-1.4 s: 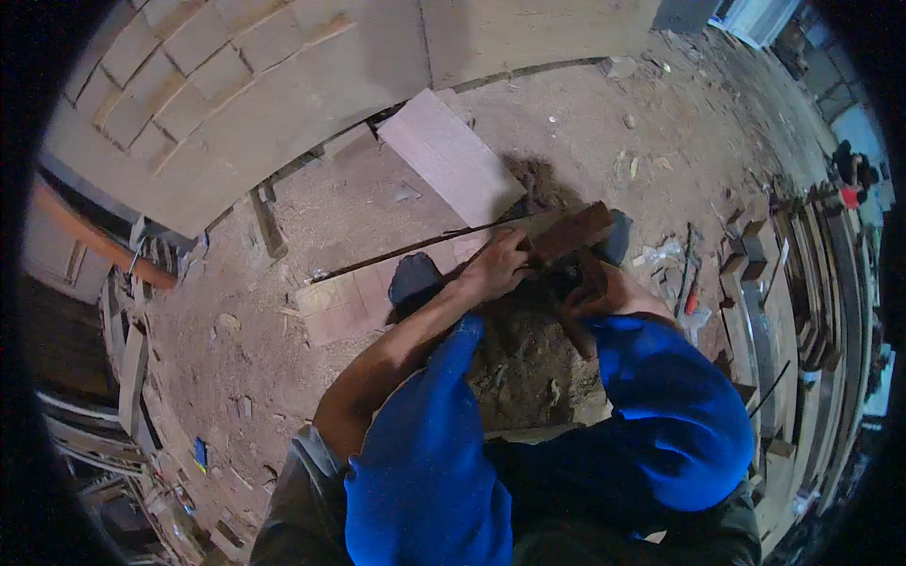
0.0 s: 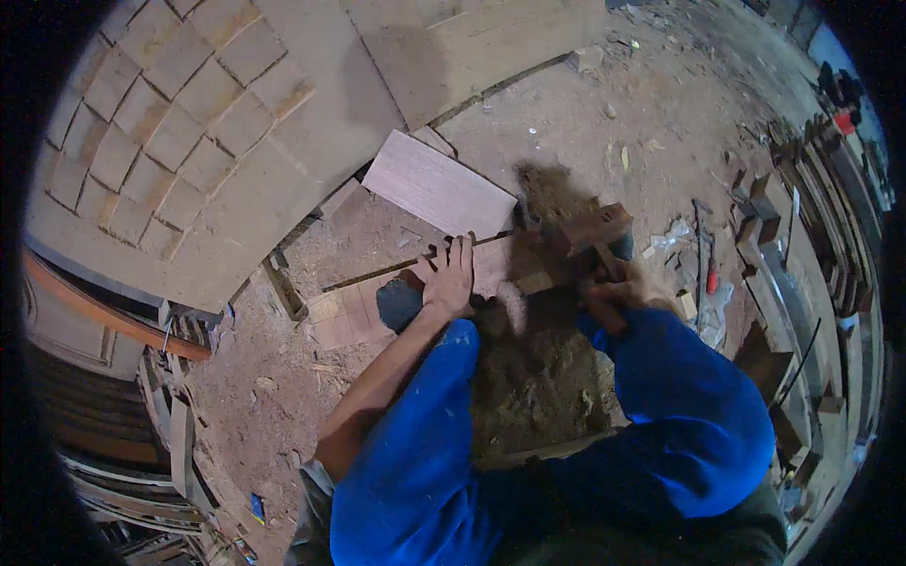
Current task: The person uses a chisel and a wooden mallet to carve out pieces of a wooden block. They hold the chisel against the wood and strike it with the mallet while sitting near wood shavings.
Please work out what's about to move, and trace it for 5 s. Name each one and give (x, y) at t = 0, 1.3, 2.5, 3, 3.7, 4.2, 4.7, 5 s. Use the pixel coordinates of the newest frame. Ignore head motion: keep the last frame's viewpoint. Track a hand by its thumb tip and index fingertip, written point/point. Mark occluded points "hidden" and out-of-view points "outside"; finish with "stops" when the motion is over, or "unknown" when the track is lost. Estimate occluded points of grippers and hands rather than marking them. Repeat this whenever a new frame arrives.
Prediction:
wooden mallet: (595, 231) (550, 244) (524, 225) (541, 228) (556, 221) (575, 251) (615, 308) (585, 294)
wood-handled chisel: (511, 301) (511, 301) (486, 275) (527, 266) hidden hidden (549, 248) (564, 248)
left hand: (457, 290)/(450, 241) (470, 276)/(455, 219) (505, 274)/(506, 255) (507, 278)/(499, 249) (510, 292)/(518, 267) (504, 290)/(504, 255) (509, 280)/(517, 250) (516, 282)/(528, 254)
right hand: (584, 291)/(581, 263) (579, 302)/(571, 269) (558, 297)/(550, 270) (552, 296)/(559, 275) (578, 274)/(581, 267) (649, 278)/(635, 250) (647, 322)/(639, 283) (633, 324)/(629, 300)

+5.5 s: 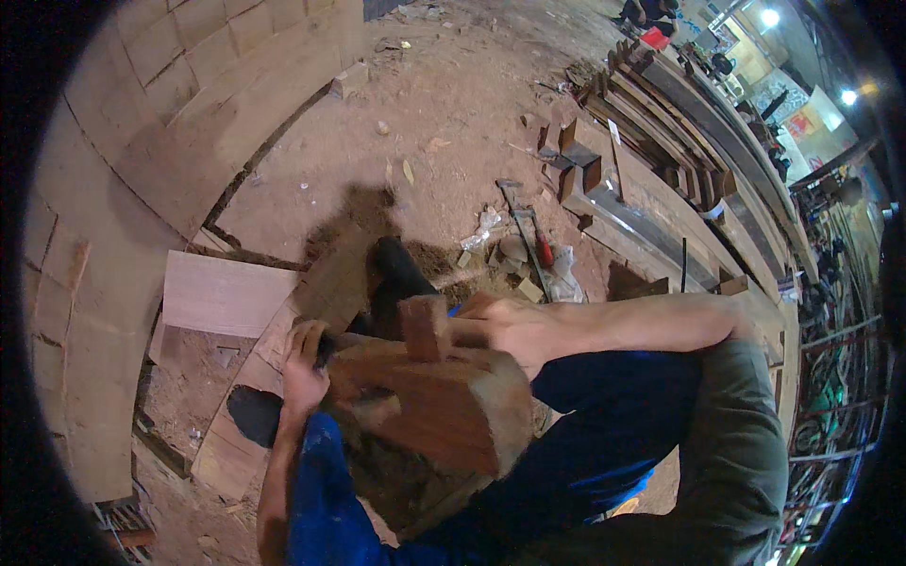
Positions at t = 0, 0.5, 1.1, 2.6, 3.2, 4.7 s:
wooden mallet: (432, 400) (405, 399) (400, 388) (432, 399) (423, 445) (346, 328)
wood-handled chisel: (334, 344) (337, 338) (329, 348) (362, 381) (348, 368) hidden
left hand: (331, 360)/(327, 328) (327, 354)/(318, 324) (333, 361)/(329, 331) (342, 365)/(336, 345) (337, 365)/(330, 339) (332, 366)/(322, 341)
right hand: (461, 377)/(441, 346) (460, 382)/(435, 354) (452, 373)/(439, 348) (468, 403)/(470, 395) (490, 395)/(462, 407) (409, 359)/(368, 322)

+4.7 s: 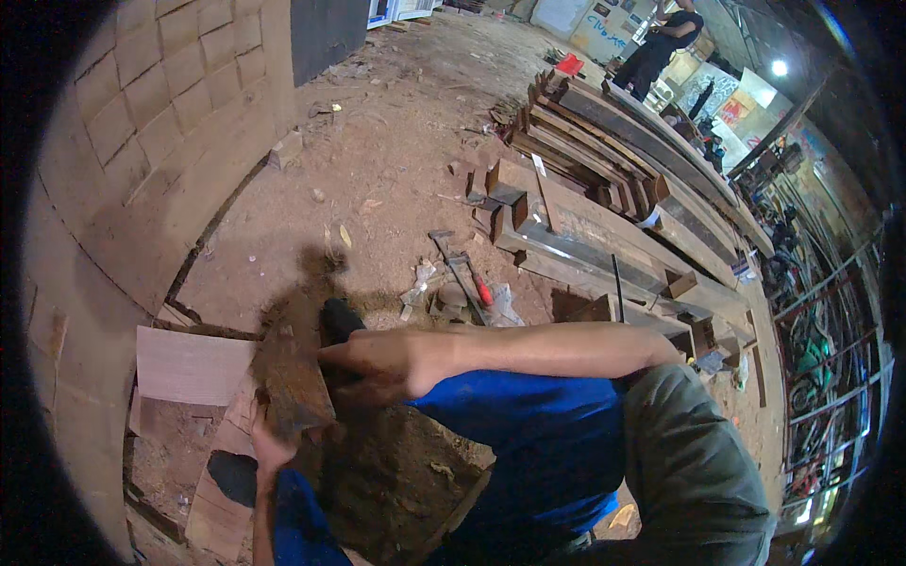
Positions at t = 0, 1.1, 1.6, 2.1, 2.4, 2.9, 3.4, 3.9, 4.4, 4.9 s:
wooden mallet: (294, 385) (324, 422) (330, 437) (337, 425) (341, 430) (345, 421) (350, 412) (323, 377) (357, 416) (361, 418)
wood-handled chisel: hidden (284, 432) (291, 419) (285, 411) (291, 413) (288, 411) (293, 410) (288, 411) (288, 417) (287, 409)
right hand: (350, 407)/(313, 379) (369, 424)/(346, 403) (372, 429)/(344, 417) (379, 417)/(358, 405) (385, 404)/(364, 391) (386, 403)/(361, 391) (383, 388)/(357, 375) (385, 391)/(362, 373) (393, 404)/(378, 393) (391, 421)/(365, 415)

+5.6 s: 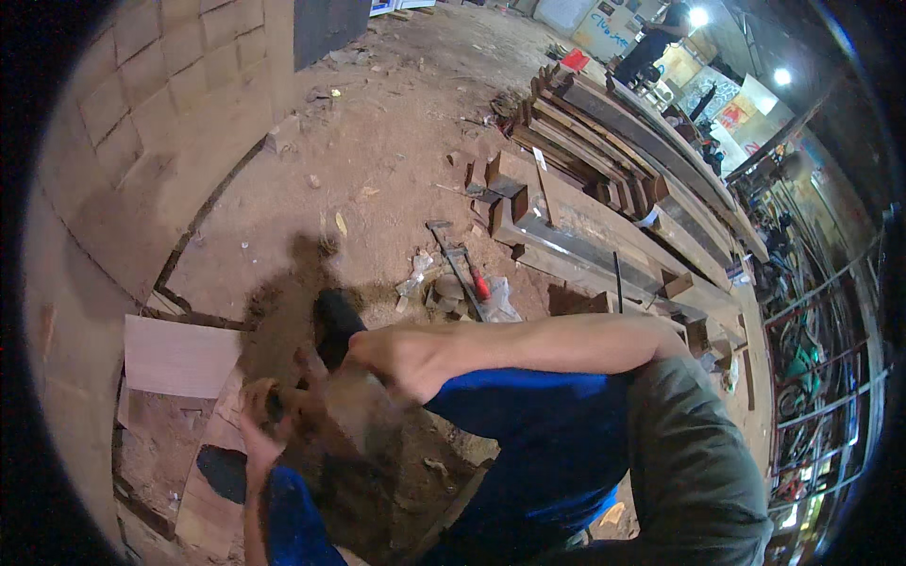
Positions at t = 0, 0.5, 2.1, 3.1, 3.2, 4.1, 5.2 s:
wooden mallet: (347, 413) (328, 387) (349, 392) (334, 416) (359, 424) (349, 366) (374, 389)
right hand: (382, 396)/(362, 378) (370, 386)/(349, 380) (389, 375)/(360, 366) (374, 386)/(342, 368) (376, 391)/(344, 374) (396, 372)/(361, 362) (405, 382)/(373, 368)

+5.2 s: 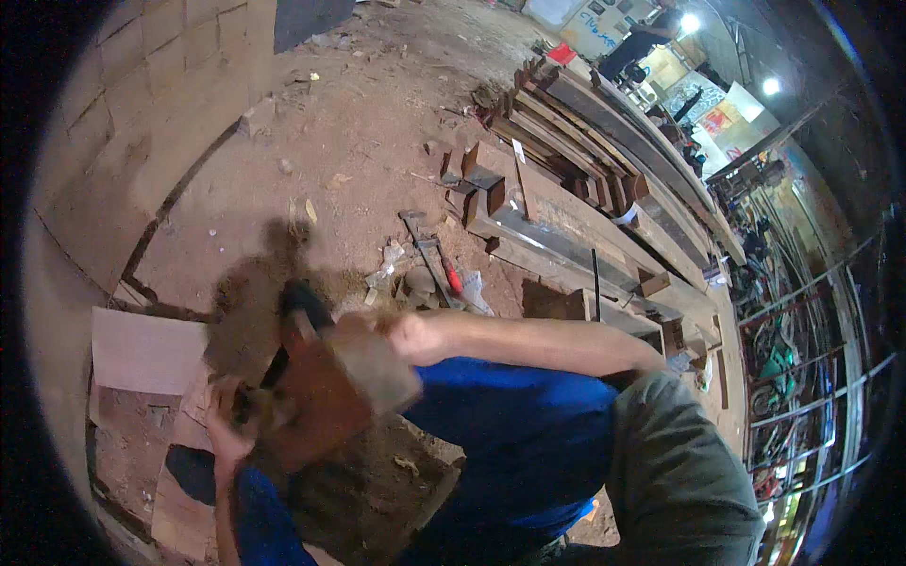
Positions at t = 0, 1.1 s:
wooden mallet: (340, 389) (341, 417)
right hand: (371, 383)/(339, 367) (387, 384)/(379, 384)

